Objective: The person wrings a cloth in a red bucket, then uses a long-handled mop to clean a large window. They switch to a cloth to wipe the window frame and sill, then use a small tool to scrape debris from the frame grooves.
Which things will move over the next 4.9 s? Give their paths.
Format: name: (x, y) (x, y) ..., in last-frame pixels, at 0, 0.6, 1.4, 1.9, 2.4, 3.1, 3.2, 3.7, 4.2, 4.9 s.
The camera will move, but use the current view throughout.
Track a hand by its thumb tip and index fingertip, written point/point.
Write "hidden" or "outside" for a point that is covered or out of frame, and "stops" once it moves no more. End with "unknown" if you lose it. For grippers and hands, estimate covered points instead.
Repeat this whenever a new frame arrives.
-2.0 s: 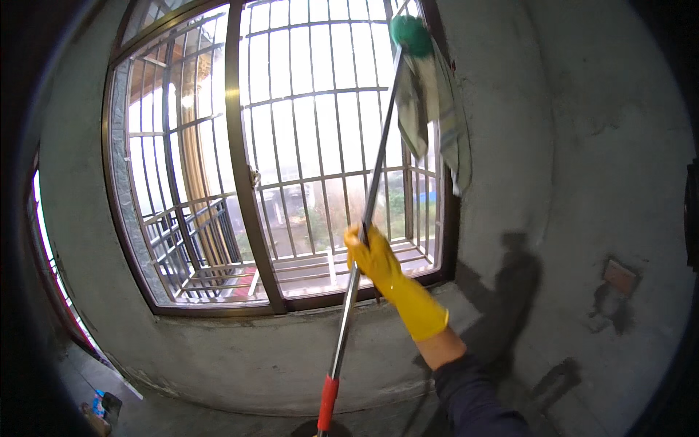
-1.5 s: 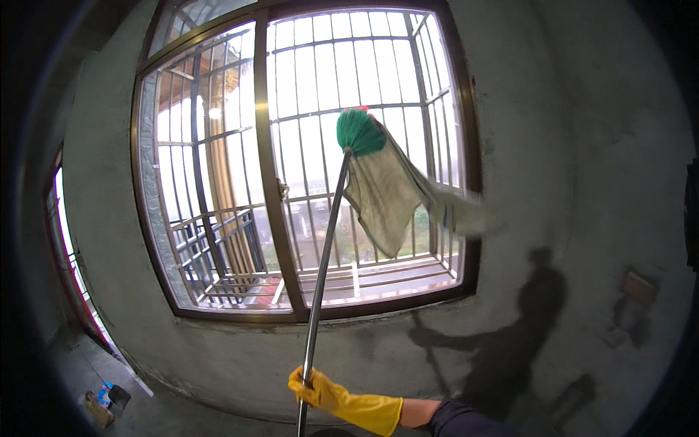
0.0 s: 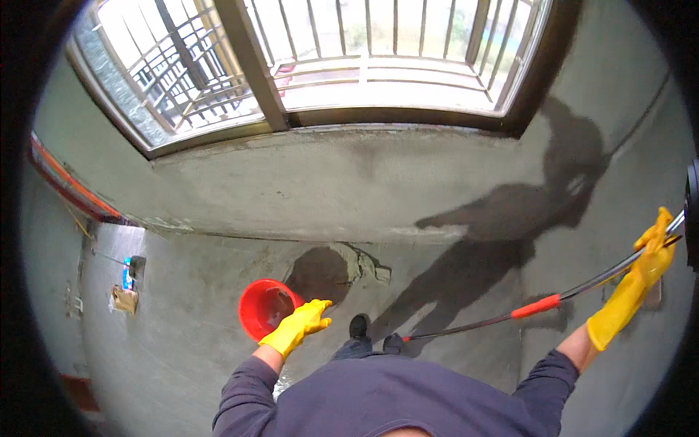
long-handled mop with green head and red grip: (595, 281) (606, 276) (588, 278) (576, 280) (578, 269) (574, 259) (576, 259) (577, 258) (570, 261) (573, 262)
gray striped cloth: (358, 263) (358, 263) (357, 253) (314, 166) (338, 122) (397, 122) (394, 120) (300, 24) (314, 122) (327, 127)
thin scraping tool with red handle: (668, 241) hidden hidden hidden (580, 260) (572, 257) stops
left hand: (328, 322)/(329, 303) (352, 313)/(345, 296) (335, 259)/(335, 259) (280, 184)/(280, 167) (390, 120)/(386, 105) (389, 123)/(389, 110) (403, 137)/(404, 120) (292, 6)/outside (288, 104)/(279, 89) (305, 117)/(299, 113)
right hand: (657, 215)/(651, 211) (635, 229)/(638, 236) unknown

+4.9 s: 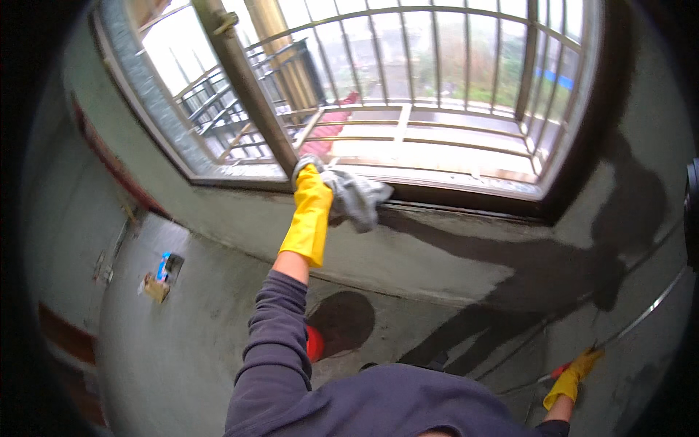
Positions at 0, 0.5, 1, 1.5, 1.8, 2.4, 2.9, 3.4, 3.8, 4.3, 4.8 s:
long-handled mop with green head and red grip: (592, 352) (594, 350) (595, 347) (593, 353) (600, 362) (567, 264) stops
gray striped cloth: (349, 194) (477, 205) (517, 220) (371, 233) (298, 227) (330, 228) (355, 235) (358, 242) (343, 247) (333, 233) (370, 256)
thin scraping tool with red handle: (591, 347) (591, 348) (591, 345) (590, 354) (589, 332) (570, 244) (576, 218) (537, 221) (502, 254) (465, 285) (501, 255)
sliding glass window sash with bronze frame: (415, 66) (415, 66) (415, 66) (415, 66) (415, 66) (415, 66) (395, 90) (374, 94) (324, 101) (251, 109) (251, 109)
left hand: (332, 179)/(328, 173) (514, 208)/(514, 202) (509, 215)/(514, 207) (354, 213)/(350, 198) (271, 205)/(284, 202) (324, 226)/(322, 221) (343, 222)/(339, 221) (350, 239)/(348, 230) (328, 239)/(325, 224) (338, 241)/(333, 217) (358, 270)/(363, 224)
right hand: (594, 347)/(606, 349) (590, 348)/(601, 350) (591, 344)/(602, 346) (586, 352)/(592, 357) (580, 373)/(584, 376) (560, 222)/(576, 207) (561, 204)/(575, 199) (520, 213)/(534, 186) (440, 258)/(434, 242) (463, 292)/(461, 284) (376, 283)/(377, 267)

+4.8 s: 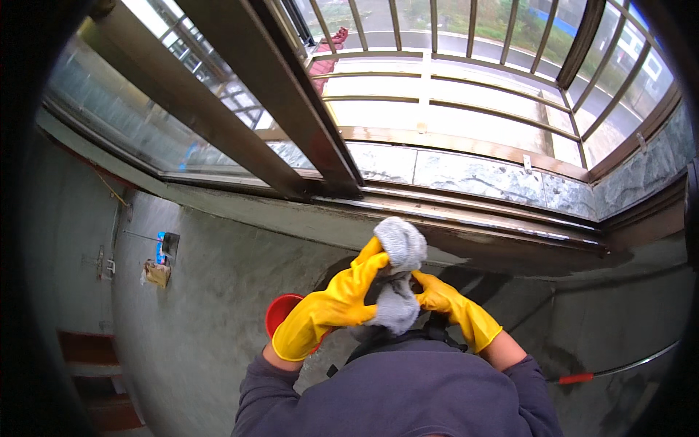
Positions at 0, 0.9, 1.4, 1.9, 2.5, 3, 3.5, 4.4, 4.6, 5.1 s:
gray striped cloth: (398, 275) (480, 217) (435, 217) (440, 211) (450, 213) (502, 201) (498, 205) (442, 195) (438, 202) (489, 210)
thin scraping tool with red handle: (547, 276) (637, 219) (408, 186) (466, 204) (552, 218) (420, 203) (534, 229) (393, 207) (385, 221) (520, 247)
left hand: (388, 311)/(393, 252) (392, 176)/(400, 148) (361, 224)/(352, 201) (389, 253)/(386, 243) (339, 193)/(339, 175) (352, 225)/(347, 207) (469, 248)/(471, 228) (290, 236)/(296, 222) (297, 230)/(299, 214) (280, 236)/(278, 222)
right hand: (402, 300)/(400, 272) (591, 188)/(592, 156) (450, 193)/(418, 182) (481, 216)/(469, 202) (548, 220)/(541, 209) (401, 218)/(400, 213) (537, 240)/(515, 228) (372, 221)/(359, 205) (353, 227)/(349, 210) (511, 251)/(478, 234)

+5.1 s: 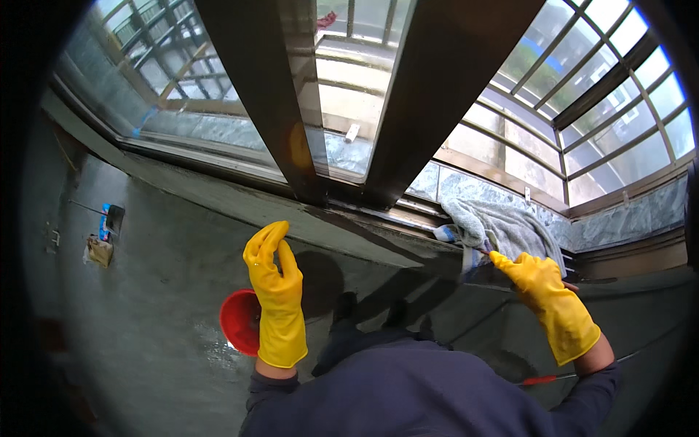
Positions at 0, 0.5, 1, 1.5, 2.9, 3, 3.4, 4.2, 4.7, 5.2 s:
gray striped cloth: (500, 233) (508, 223) (499, 228) (494, 228) (540, 232) (535, 232) (509, 235) (556, 254) (548, 249) (506, 233)
thin scraping tool with red handle: (524, 269) (481, 237) (506, 261) (510, 258) (561, 237) (524, 232) (467, 232) (576, 276) (562, 261) (460, 217)
left hand: (282, 242)/(285, 226) (296, 238)/(300, 222) (415, 231)/(424, 219) (377, 224)/(391, 212) (519, 188)/(519, 176) (471, 186)/(474, 173) (396, 221)/(406, 212) (527, 252)/(526, 236) (521, 198)/(520, 194) (411, 223)/(424, 210)
right hand: (515, 271)/(488, 254) (454, 244)/(426, 218) (498, 268)/(476, 250) (502, 270)/(479, 255) (554, 240)/(549, 224) (514, 233)/(506, 219) (454, 239)/(443, 223) (570, 277)/(564, 266) (559, 264)/(555, 247) (450, 223)/(437, 207)

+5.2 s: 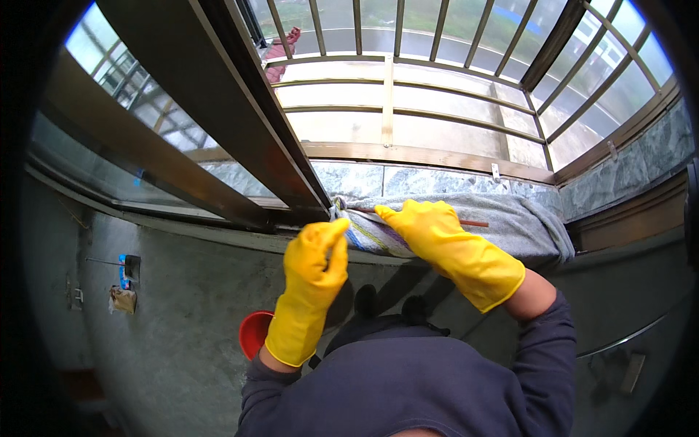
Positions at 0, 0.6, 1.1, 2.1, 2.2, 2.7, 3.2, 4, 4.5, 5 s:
gray striped cloth: (470, 224) (543, 233) (542, 226) (528, 231) (522, 233) (473, 223) (542, 233) (477, 224) (538, 232) (493, 200)
thin scraping tool with red handle: (415, 216) (585, 245) (571, 259) (573, 252) (560, 255) (481, 241) (578, 259) (466, 242) (568, 256) (479, 215)
left hand: (342, 237)/(347, 224) (424, 216)/(429, 198) (514, 218)/(509, 217) (365, 231)/(371, 217) (365, 230)/(370, 214) (374, 230)/(385, 212) (476, 233)/(487, 215) (361, 200)/(372, 192) (506, 237)/(518, 223) (417, 175)/(431, 173)
right hand: (403, 225)/(389, 211) (576, 246)/(562, 235) (569, 260)/(560, 248) (563, 254)/(552, 241) (555, 256)/(540, 244) (481, 249)/(446, 238) (574, 262)/(561, 248) (447, 249)/(427, 232) (562, 256)/(549, 246) (472, 223)/(453, 209)

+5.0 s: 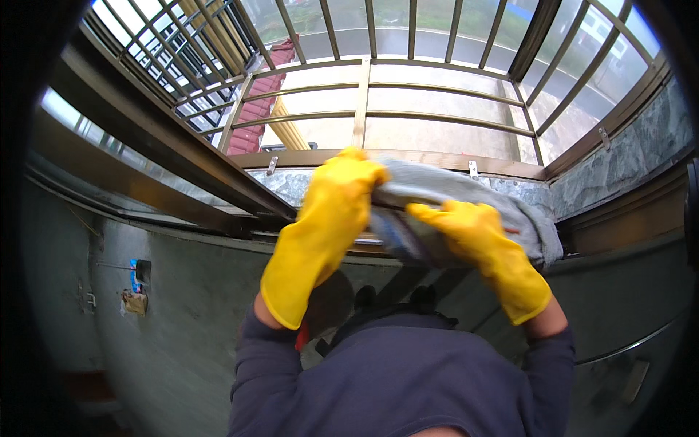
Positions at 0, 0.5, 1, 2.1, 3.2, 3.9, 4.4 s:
gray striped cloth: (459, 202) (457, 230) (479, 216) (544, 232) (485, 225) (451, 218) (447, 222)
thin scraping tool with red handle: (448, 217) (516, 235) (507, 235) (581, 255) (590, 191) (581, 255) (595, 242)
left hand: (370, 180)/(385, 178) (422, 244)/(430, 225) (438, 243)/(443, 231) (529, 240)/(530, 236) (318, 154)/(332, 146) (429, 232)/(428, 224) (410, 244)/(418, 232)
right hand: (440, 226)/(419, 212) (507, 241)/(484, 231) (493, 236)/(476, 224) (564, 253)/(557, 242) (586, 206)/(601, 186) (563, 255)/(561, 250) (578, 247)/(574, 240)

